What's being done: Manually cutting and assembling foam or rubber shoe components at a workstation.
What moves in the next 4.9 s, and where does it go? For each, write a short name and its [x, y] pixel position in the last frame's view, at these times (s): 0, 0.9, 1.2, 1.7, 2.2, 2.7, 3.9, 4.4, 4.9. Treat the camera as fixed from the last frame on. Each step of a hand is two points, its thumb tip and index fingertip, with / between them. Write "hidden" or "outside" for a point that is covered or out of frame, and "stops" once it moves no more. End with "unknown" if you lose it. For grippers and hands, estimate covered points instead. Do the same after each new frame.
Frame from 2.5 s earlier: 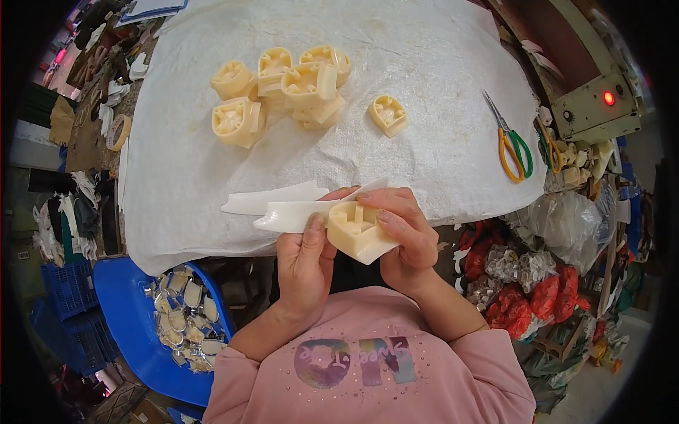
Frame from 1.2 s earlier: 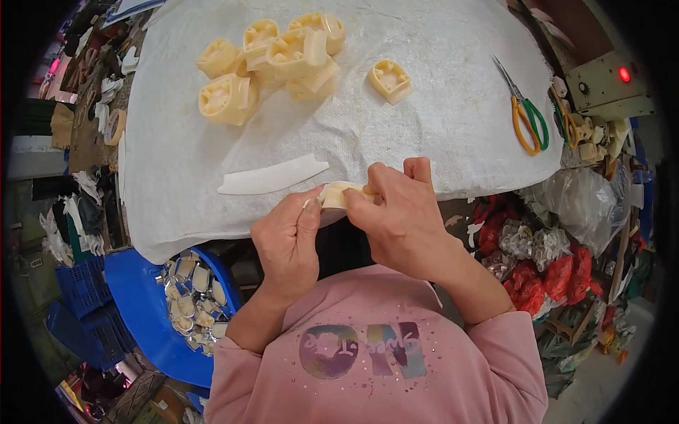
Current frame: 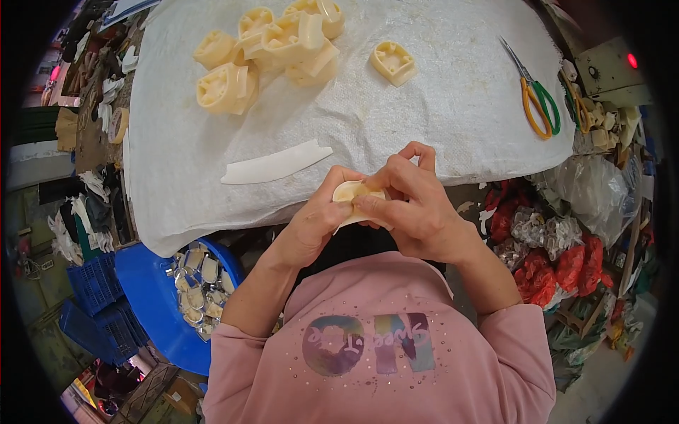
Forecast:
cream plastic shoe heel block: [359, 201] [375, 207] [376, 219] [357, 192] [358, 197] [380, 195] [376, 189] [381, 193] [384, 198]
silver covering strip with white backing: [344, 191] [359, 200] [359, 211] [343, 181] [375, 172] [375, 174] [385, 180] [381, 170] [368, 192]
left hand: [352, 200]/[373, 181] [363, 206]/[353, 203] [365, 211]/[349, 214] [360, 208]/[356, 206] [361, 212]/[353, 212] [374, 216]/[376, 217] [375, 200]/[361, 199] [374, 189]/[365, 184] [382, 191]/[371, 186]
right hand: [378, 214]/[361, 211] [398, 208]/[372, 200] [402, 218]/[370, 213] [381, 209]/[359, 202] [419, 177]/[408, 162] [423, 193]/[399, 185] [392, 174]/[384, 130] [395, 187]/[384, 169] [389, 185]/[395, 176]

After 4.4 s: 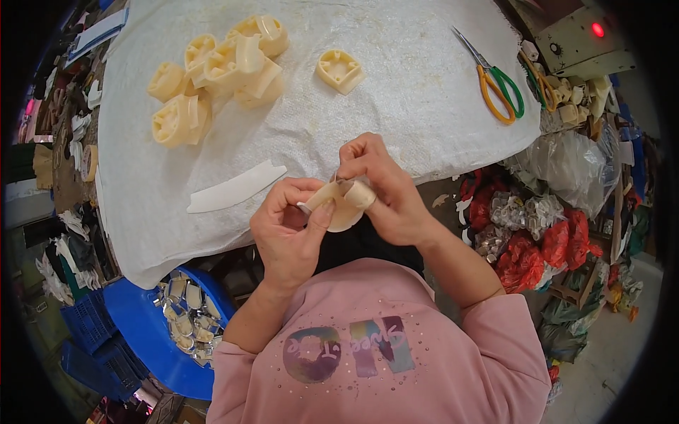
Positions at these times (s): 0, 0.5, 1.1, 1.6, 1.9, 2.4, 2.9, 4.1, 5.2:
cream plastic shoe heel block: [337, 206] [342, 209] [337, 203] [329, 209] [326, 214] [320, 217] [339, 229] [318, 209] [342, 208]
silver covering strip with white backing: [335, 182] [325, 205] [327, 182] [323, 181] [320, 186] [315, 187] [325, 201] [310, 180] [338, 184]
left hand: [330, 202]/[321, 199] [339, 203]/[328, 199] [343, 220]/[327, 214] [315, 206]/[331, 158] [299, 195]/[322, 164] [274, 194]/[313, 156] [304, 199]/[326, 161] [271, 180]/[303, 165] [331, 223]/[333, 174]
right hand: [352, 197]/[337, 181] [346, 195]/[350, 187] [356, 211]/[333, 163] [341, 232]/[335, 169] [339, 236]/[335, 174] [349, 201]/[323, 179] [327, 203]/[318, 199] [333, 200]/[307, 172] [351, 167]/[348, 177]

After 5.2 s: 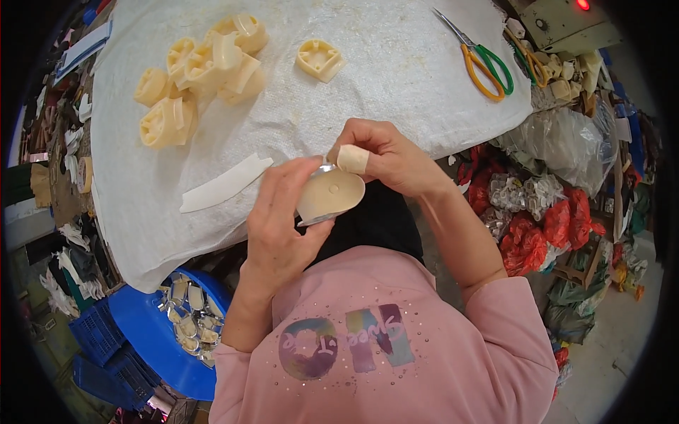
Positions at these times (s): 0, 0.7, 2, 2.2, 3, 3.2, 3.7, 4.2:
cream plastic shoe heel block: [330, 195] [330, 192] [321, 173] [285, 165] [315, 172] [307, 167] [335, 164] [341, 151]
silver covering strip with white backing: [324, 171] [325, 160] [326, 169] [257, 169] [284, 174] [276, 176] [303, 180] [325, 165]
scissors with green and yellow handles: [473, 52] [473, 52] [473, 52] [473, 52] [473, 52] [473, 52] [474, 50] [472, 95]
left hand: [321, 211]/[317, 161] [340, 198]/[313, 163] [331, 196]/[309, 137] [273, 182]/[277, 130] [289, 192]/[300, 137] [298, 196]/[286, 130] [348, 193]/[312, 136] [330, 179]/[327, 128]
right hand: [336, 152]/[335, 163] [339, 157]/[322, 160] [348, 175]/[332, 133] [357, 173]/[352, 146] [357, 184]/[357, 163] [429, 116]/[432, 92] [489, 80]/[488, 57] [468, 124]/[478, 80]

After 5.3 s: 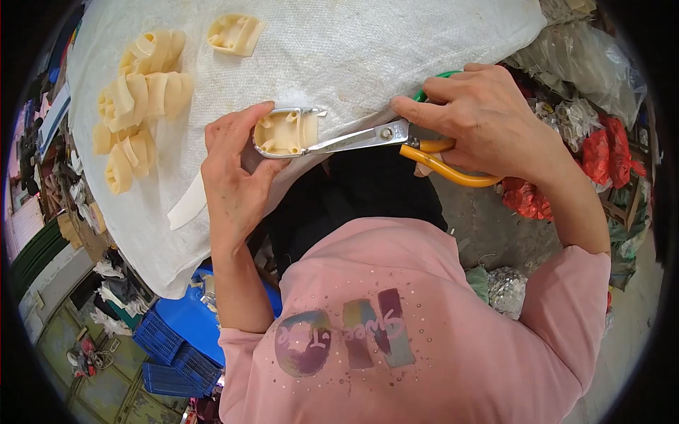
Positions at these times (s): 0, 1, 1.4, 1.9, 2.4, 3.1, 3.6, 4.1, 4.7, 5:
scissors with green and yellow handles: [408, 135] [418, 162] [385, 165] [378, 164] [421, 147] outside [372, 36] [370, 17] [402, 12] [386, 52]
left hand: [281, 161]/[270, 107] [279, 162]/[270, 109] [280, 161]/[263, 111] [285, 160]/[262, 113] [286, 156]/[264, 112] [288, 158]/[262, 114] [292, 155]/[263, 115] [291, 154]/[258, 116] [290, 151]/[255, 120] unknown
right hand: [427, 143]/[418, 110] [410, 197]/[401, 146] [388, 206]/[364, 180] [372, 199]/[357, 181] [422, 190]/[412, 128] [376, 54]/outside [335, 66]/[325, 19] [334, 62]/[321, 9] [372, 51]/outside [351, 98]/[330, 39]

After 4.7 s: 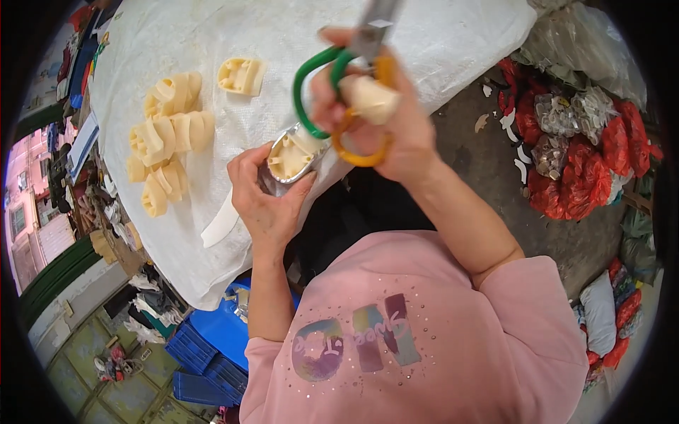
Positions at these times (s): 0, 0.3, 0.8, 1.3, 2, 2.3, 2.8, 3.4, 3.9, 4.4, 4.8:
cream plastic shoe heel block: [294, 155] [293, 155] [291, 154] [299, 151] [291, 179] [269, 201] [252, 297] [253, 306] stops
silver covering strip with white backing: [272, 178] [271, 179] [271, 180] [280, 178] [288, 210] [281, 222] [261, 310] stops
scissors with green and yellow handles: [364, 55] [361, 93] [359, 80] [342, 96] outside outside outside outside stops
curved white covering strip: [222, 222] [222, 222] [222, 222] [222, 222] [222, 222] [222, 222] [222, 222] [222, 222] [239, 225] [259, 250] [258, 231]
right hand: [353, 89]/[324, 41] [343, 133]/[320, 79] [338, 127]/[307, 75] [330, 132]/[303, 79] [366, 29]/outside [385, 15]/outside outside [272, 188]/[228, 188] [259, 221]/[249, 217] [293, 250]/[271, 247] [308, 74]/[259, 76]

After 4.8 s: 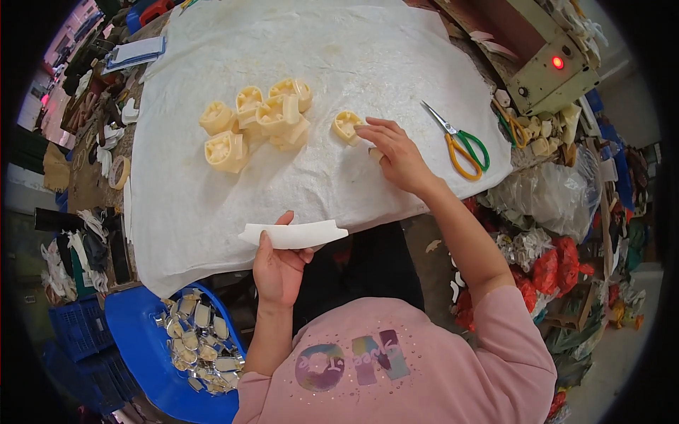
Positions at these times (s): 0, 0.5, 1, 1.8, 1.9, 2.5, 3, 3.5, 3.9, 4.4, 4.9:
curved white covering strip: [294, 235] [292, 215] [296, 216] [294, 216] [297, 217] [297, 225] [301, 238] stops
cream plastic shoe heel block: [348, 126] [349, 126] [380, 106] [384, 176] [381, 172] [352, 234] [337, 250] [336, 244] [343, 237] [333, 248] [336, 245]
left hand: [263, 231]/[289, 212] [271, 215]/[293, 197] [278, 216]/[297, 201] [277, 217]/[296, 200] [279, 218]/[298, 201] [285, 227]/[299, 205] [299, 240]/[322, 213] [301, 242]/[322, 214] [294, 238]/[323, 218] [293, 240]/[316, 216] [298, 241]/[321, 219]
right hand: [383, 154]/[359, 135] [359, 141]/[346, 118] [386, 109]/[385, 96] [389, 183]/[381, 158] [391, 184]/[380, 157] [363, 239]/[372, 212] [350, 242]/[347, 238] [350, 241]/[346, 232] [355, 246]/[363, 219] [349, 244]/[343, 236] [351, 244]/[343, 234]

